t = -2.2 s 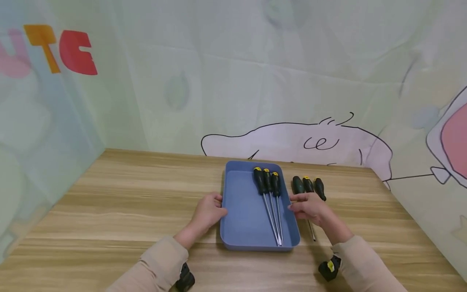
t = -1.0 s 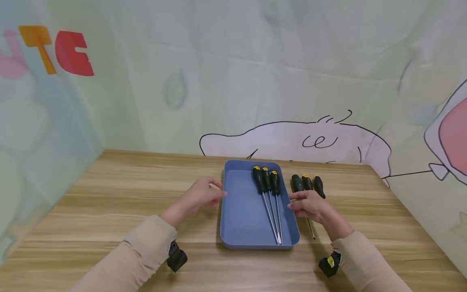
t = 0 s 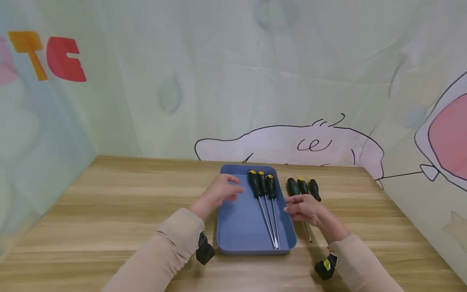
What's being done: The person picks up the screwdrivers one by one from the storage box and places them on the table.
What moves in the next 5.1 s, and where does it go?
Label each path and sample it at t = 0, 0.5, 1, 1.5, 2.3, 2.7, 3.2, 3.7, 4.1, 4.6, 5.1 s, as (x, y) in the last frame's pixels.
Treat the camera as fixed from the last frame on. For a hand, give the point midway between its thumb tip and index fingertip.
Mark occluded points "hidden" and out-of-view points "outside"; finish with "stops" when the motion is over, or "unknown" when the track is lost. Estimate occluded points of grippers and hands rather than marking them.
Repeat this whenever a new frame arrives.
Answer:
large black and yellow screwdriver: (259, 197) (259, 197) (259, 197) (259, 197) (260, 197) (258, 198) (257, 197) (255, 195) (253, 194) (249, 191) (250, 189)
left hand: (233, 186) (239, 185) (245, 184) (248, 184) (251, 186) (248, 186) (247, 185) (245, 184) (244, 184) (241, 181) (242, 177)

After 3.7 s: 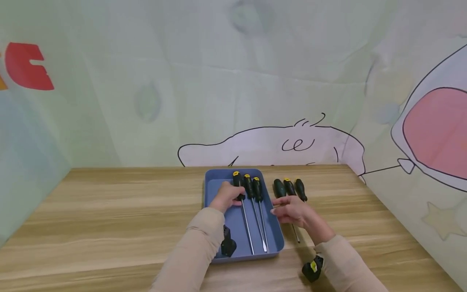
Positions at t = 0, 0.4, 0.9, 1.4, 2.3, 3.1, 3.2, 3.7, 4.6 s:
large black and yellow screwdriver: (242, 200) (240, 198) (236, 195) (236, 193) (225, 191) (211, 190) (207, 190) (198, 192) (187, 199)
left hand: (231, 189) (230, 188) (227, 185) (227, 181) (216, 180) (203, 180) (200, 180) (191, 181) (183, 189)

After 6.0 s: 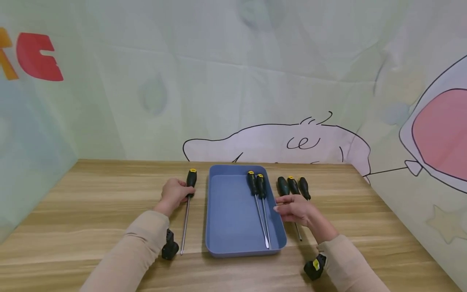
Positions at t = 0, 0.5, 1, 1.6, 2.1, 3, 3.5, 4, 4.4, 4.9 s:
left hand: (182, 188) (181, 187) (183, 178) (193, 173) (199, 170) (212, 171) (218, 172) (221, 174) (225, 174) (232, 177)

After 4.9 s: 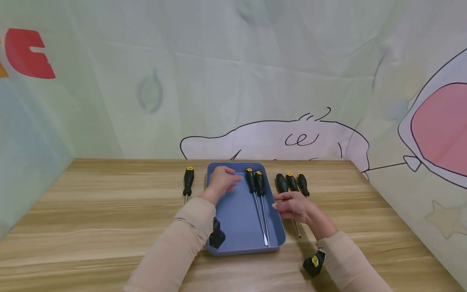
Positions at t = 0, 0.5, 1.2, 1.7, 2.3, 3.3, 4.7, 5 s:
black and yellow flathead screwdriver: (253, 193) (253, 193) (253, 193) (253, 193) (253, 193) (247, 194) (239, 188) (238, 188)
left hand: (230, 175) (236, 179) (241, 181) (246, 182) (244, 183) (241, 183) (232, 179) (230, 179)

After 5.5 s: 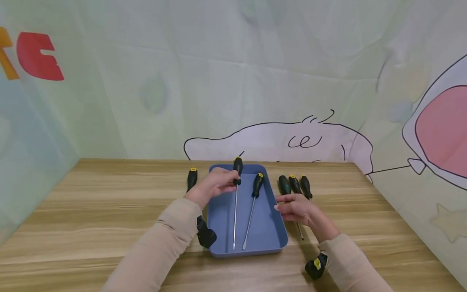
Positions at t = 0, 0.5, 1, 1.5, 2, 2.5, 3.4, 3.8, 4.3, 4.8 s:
black and yellow flathead screwdriver: (237, 186) (231, 184) (225, 183) (215, 184) (206, 185) (195, 184) (182, 185) (180, 186) (176, 188) (175, 191)
left hand: (229, 177) (224, 175) (218, 174) (208, 176) (201, 177) (191, 175) (178, 177) (174, 177) (172, 179) (171, 183)

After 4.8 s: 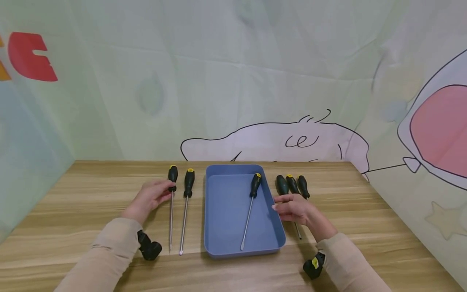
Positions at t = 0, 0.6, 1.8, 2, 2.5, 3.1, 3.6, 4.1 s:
left hand: (168, 184) (167, 185) (166, 184) (166, 182) (173, 179) (179, 179) (187, 176) (195, 174)

